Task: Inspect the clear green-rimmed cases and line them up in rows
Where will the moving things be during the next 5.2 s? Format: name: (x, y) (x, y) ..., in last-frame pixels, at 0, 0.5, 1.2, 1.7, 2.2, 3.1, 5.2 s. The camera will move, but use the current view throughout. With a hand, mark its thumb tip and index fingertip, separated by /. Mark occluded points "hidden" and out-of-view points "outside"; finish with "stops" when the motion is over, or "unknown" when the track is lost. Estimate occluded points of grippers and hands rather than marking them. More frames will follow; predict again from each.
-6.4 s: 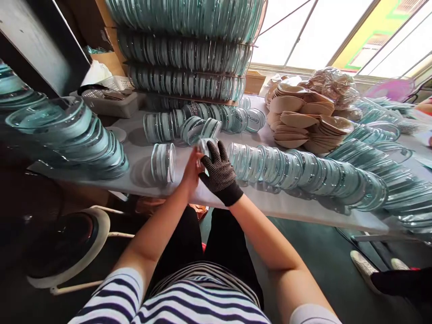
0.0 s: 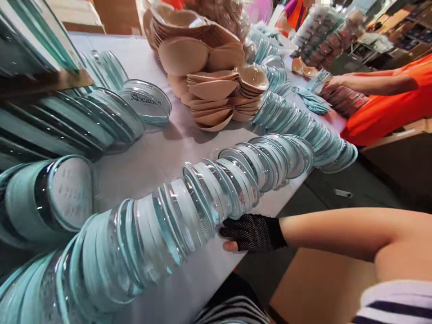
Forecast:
bunch of clear green-rimmed cases: (253, 169) (253, 169) (253, 169) (261, 161) (268, 166) (265, 170) (328, 120)
right hand: (240, 247)/(225, 246) (243, 247)/(227, 251) (324, 181)/(323, 158) (296, 161)/(288, 141) (302, 157)/(289, 140) unknown

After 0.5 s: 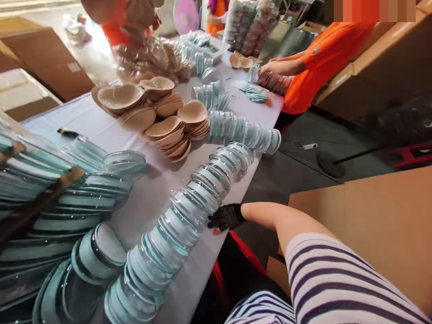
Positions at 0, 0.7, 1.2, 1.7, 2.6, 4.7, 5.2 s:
bunch of clear green-rimmed cases: (221, 173) (221, 173) (222, 165) (226, 168) (223, 174) (264, 108) (258, 90)
right hand: (223, 227)/(214, 234) (257, 169)/(255, 152) (241, 159)/(233, 146) (242, 157)/(234, 145) unknown

